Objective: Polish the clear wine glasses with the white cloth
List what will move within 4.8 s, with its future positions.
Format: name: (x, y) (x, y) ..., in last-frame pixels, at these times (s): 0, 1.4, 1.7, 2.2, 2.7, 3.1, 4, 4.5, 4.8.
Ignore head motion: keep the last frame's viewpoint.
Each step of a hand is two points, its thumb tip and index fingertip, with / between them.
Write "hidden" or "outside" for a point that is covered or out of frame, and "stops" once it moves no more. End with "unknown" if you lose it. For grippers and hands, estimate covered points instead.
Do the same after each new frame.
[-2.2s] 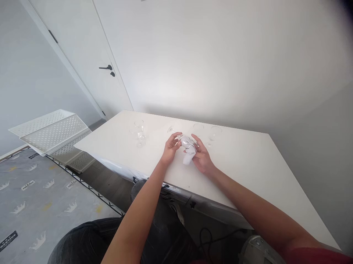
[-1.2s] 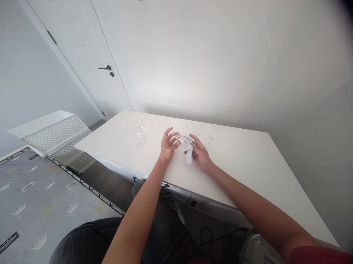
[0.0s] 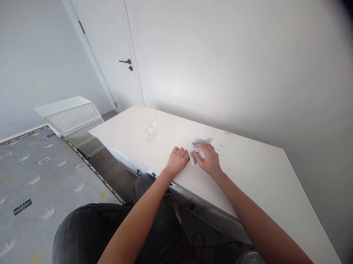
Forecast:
white cloth: (199, 150) (200, 152) (200, 151) (193, 154) (189, 163) (189, 161) (195, 159) (187, 164) (188, 166)
clear wine glass: (192, 153) (199, 153) (196, 151) (188, 150) (186, 155) (189, 157) (195, 157) (181, 146) (193, 144)
left hand: (189, 155)/(187, 161) (195, 161)/(191, 162) (192, 156)/(191, 160) (192, 155)/(189, 159) (184, 151)/(185, 141) (179, 139)/(184, 138) (200, 165)/(198, 149) (188, 144)/(182, 135) (200, 146)/(192, 135)
right hand: (195, 153)/(193, 147) (206, 148)/(198, 140) (203, 148)/(193, 142) (190, 155)/(190, 146) (189, 155)/(188, 158) (188, 155)/(186, 155) (191, 155)/(192, 155) (188, 166)/(185, 162) (190, 168)/(188, 161)

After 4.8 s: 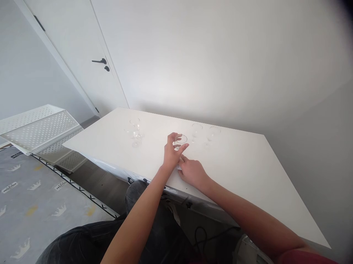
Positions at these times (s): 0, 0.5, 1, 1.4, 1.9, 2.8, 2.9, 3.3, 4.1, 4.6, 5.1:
white cloth: (179, 166) (183, 162) (181, 165) (170, 179) (159, 161) (172, 189) (173, 189) (165, 187) (153, 164) (150, 173) (158, 165)
clear wine glass: (180, 143) (193, 143) stops
clear wine glass: (135, 136) (135, 136) (135, 136) (135, 136) (146, 145) (150, 151) (150, 151) (151, 151) (137, 165) (145, 171) (152, 167)
left hand: (187, 144)/(178, 134) (175, 150)/(173, 157) (156, 146)/(158, 152) (126, 138)/(131, 136) (141, 143)/(143, 138) (145, 144)/(149, 141) (145, 144)/(149, 141) (145, 144)/(149, 141) (143, 166)/(136, 160) (140, 178)/(141, 163) (137, 173)/(138, 171)
right hand: (181, 168)/(178, 161) (186, 166)/(187, 162) (178, 166)/(179, 165) (172, 167)/(167, 166) (174, 164)/(171, 161) (177, 178)/(174, 177) (178, 177)/(173, 180) (171, 177)/(162, 178) (153, 170)/(152, 162) (148, 179)/(147, 156) (157, 161)/(155, 149)

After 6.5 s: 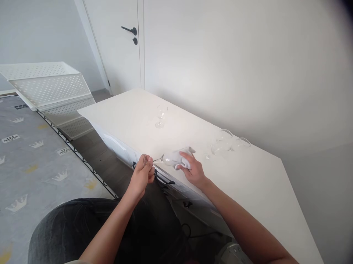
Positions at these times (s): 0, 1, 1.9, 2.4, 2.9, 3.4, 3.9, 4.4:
white cloth: (180, 158) (183, 156) (182, 167) (176, 175) (169, 175) (182, 162) (181, 160) (182, 178)
clear wine glass: (169, 158) (173, 160) (178, 170) (182, 162) (163, 170) (159, 174) (165, 174) (186, 158)
left hand: (153, 156)/(148, 165) (164, 164)/(159, 170) (164, 166)/(160, 171) (179, 176)/(179, 178) (173, 176)/(166, 160) (167, 182)/(155, 160) (171, 181)/(163, 162) (195, 167)/(189, 148)
right hand: (180, 165)/(179, 152) (185, 171)/(184, 146) (193, 158)/(174, 159) (175, 175)/(171, 165) (169, 183)/(169, 177) (185, 157)/(177, 154) (174, 163)/(177, 167) (188, 186)/(177, 173)

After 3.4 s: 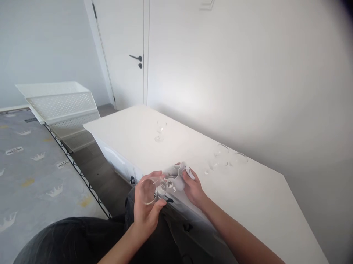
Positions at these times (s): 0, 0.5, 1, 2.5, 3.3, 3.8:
white cloth: (180, 176) (179, 175) (180, 194) (192, 198) (183, 160) (187, 155)
clear wine glass: (156, 189) (161, 189) (183, 172) (243, 180) stops
clear wine glass: (161, 131) (161, 131) (161, 131) (161, 127) (167, 141) (173, 150)
left hand: (163, 197)/(152, 175) (168, 197)/(160, 177) (191, 182)/(186, 162) (169, 130)/(162, 127) (166, 141)/(163, 133) (177, 151)/(176, 140)
right hand: (182, 172)/(175, 168) (172, 178)/(175, 182) (186, 202)/(175, 188) (199, 190)/(195, 185) (195, 150)/(188, 150) (202, 150)/(200, 146)

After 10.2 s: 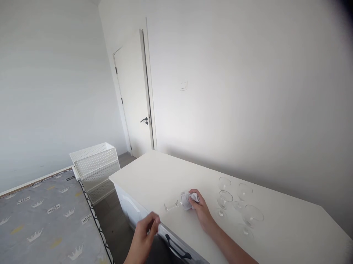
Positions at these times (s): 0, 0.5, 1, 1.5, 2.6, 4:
left hand: (160, 216)/(158, 228) (165, 194)/(167, 203) (165, 194)/(167, 204) (179, 208)/(176, 206) (178, 215)/(170, 224) (187, 208)/(188, 219)
right hand: (190, 196)/(190, 195) (190, 195)/(190, 194) (191, 195)/(191, 194) (192, 199)/(189, 193) (188, 211)/(183, 196) (192, 201)/(192, 197)

